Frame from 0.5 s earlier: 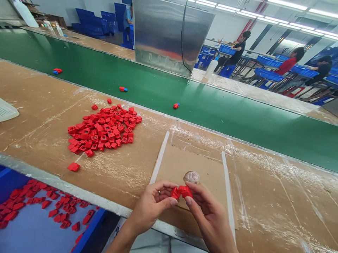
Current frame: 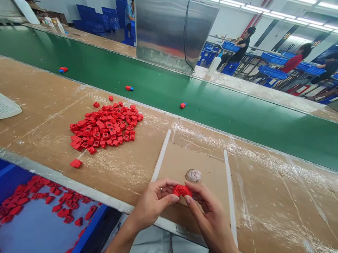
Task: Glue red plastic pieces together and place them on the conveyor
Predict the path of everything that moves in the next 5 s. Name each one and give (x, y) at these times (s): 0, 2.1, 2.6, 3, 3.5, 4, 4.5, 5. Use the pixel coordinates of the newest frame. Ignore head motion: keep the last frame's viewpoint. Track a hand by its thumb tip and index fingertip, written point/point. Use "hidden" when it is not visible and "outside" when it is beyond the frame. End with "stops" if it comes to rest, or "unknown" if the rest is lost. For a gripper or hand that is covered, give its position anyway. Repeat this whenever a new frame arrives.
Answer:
red plastic block: hidden (130, 134) (134, 142) (138, 150) (143, 161) (170, 181) (175, 194) (174, 193)
red plastic piece with blue tip: (183, 105) (183, 105) (183, 105) (206, 112) (247, 123) (261, 183) (220, 175) (209, 176)
left hand: (181, 197)/(183, 187) (133, 134)/(132, 134) unknown

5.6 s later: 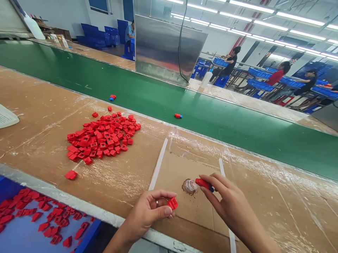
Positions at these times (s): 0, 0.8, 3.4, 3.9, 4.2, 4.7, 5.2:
red plastic piece with blue tip: (204, 184) (184, 205) hidden hidden hidden hidden hidden
red plastic block: hidden hidden (135, 153) (144, 173) (153, 182) (164, 194) (173, 197)
red plastic piece with blue tip: (178, 116) (178, 116) (178, 116) (212, 136) (240, 153) (257, 210) (214, 186)
left hand: (174, 210)/(176, 197) (177, 211)/(180, 200) (139, 156)/(140, 151) (141, 169)/(143, 168) (152, 180)/(155, 174) (165, 195)/(166, 188) (173, 198)/(174, 193)
right hand: (203, 186)/(199, 179) (185, 210)/(182, 197) (224, 139)/(223, 136) (220, 128)/(217, 129) (239, 153)/(231, 153) (245, 211)/(235, 199) (213, 188)/(207, 179)

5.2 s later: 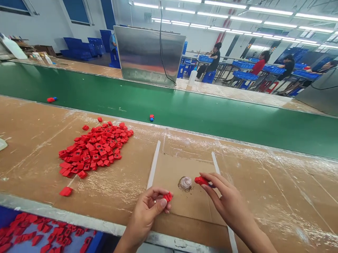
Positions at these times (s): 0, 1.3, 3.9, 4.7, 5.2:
red plastic piece with blue tip: (202, 181) (195, 177) hidden hidden hidden
red plastic block: (66, 191) (66, 191) (65, 193) (123, 194) (161, 195)
red plastic piece with blue tip: (152, 118) (152, 118) (152, 118) (188, 132) (216, 143)
left hand: (168, 198)/(169, 194) (169, 206)/(171, 194) (71, 191)/(68, 187) unknown
right hand: (205, 183)/(199, 175) (199, 180)/(193, 173) unknown

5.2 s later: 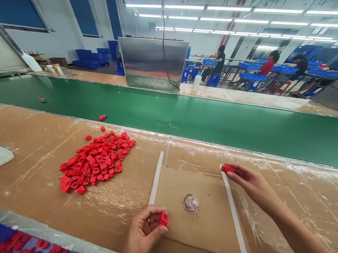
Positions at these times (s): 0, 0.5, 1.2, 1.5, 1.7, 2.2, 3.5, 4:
red plastic block: (164, 219) (166, 224) (166, 225) (167, 225) (166, 225) (166, 224) (169, 231) (168, 232)
red plastic piece with blue tip: (228, 169) (213, 208) (202, 211) (200, 209) (199, 211) (197, 212) (182, 234) (174, 233)
left hand: (167, 226)/(164, 211) (170, 231)/(167, 216) (173, 233)/(170, 221) (172, 231)/(170, 219) (172, 232)/(170, 219) (173, 231)/(170, 219) (176, 239)/(175, 222) (175, 241)/(175, 224)
right hand: (226, 169)/(223, 164) (213, 206)/(208, 197) (206, 209)/(203, 204) (205, 208)/(202, 203) (205, 209)/(202, 204) (203, 210)/(201, 207) (190, 240)/(186, 222) (182, 239)/(180, 221)

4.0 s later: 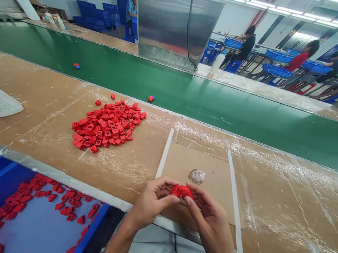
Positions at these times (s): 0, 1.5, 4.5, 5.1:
red plastic piece with blue tip: (186, 192) (193, 192) hidden hidden
red plastic block: hidden hidden (158, 169) (172, 178)
red plastic piece with blue tip: (152, 98) (152, 98) (201, 117) (242, 159)
left hand: (181, 199)/(182, 187) (185, 196)/(184, 186) (160, 173)/(163, 165) (173, 183)/(172, 171)
right hand: (188, 199)/(185, 186) (193, 198)/(191, 187) (199, 117)/(201, 118) (236, 162)/(229, 157)

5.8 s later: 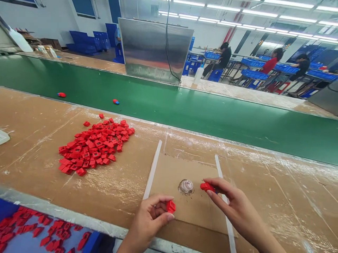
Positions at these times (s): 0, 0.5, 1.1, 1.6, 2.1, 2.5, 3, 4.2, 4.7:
red plastic block: (171, 206) (171, 208) (172, 209) (172, 209) (171, 209) (171, 208) (172, 210) (171, 214) (176, 207)
red plastic piece with blue tip: (208, 187) (199, 187) (196, 189) (194, 187) (195, 188) (197, 186) (185, 208) (179, 214) (185, 208)
left hand: (174, 215)/(174, 200) (175, 216)/(175, 203) (175, 216)/(176, 203) (176, 216)/(177, 204) (175, 216)/(176, 203) (175, 216)/(176, 203) (174, 219)/(176, 204) (174, 219)/(180, 215) (177, 214)/(178, 199)
right hand: (209, 189)/(204, 183) (199, 189)/(195, 182) (195, 190)/(192, 186) (194, 190)/(191, 188) (194, 189)/(191, 186) (197, 188)/(193, 182) (189, 214)/(185, 200) (181, 220)/(174, 216) (184, 214)/(183, 201)

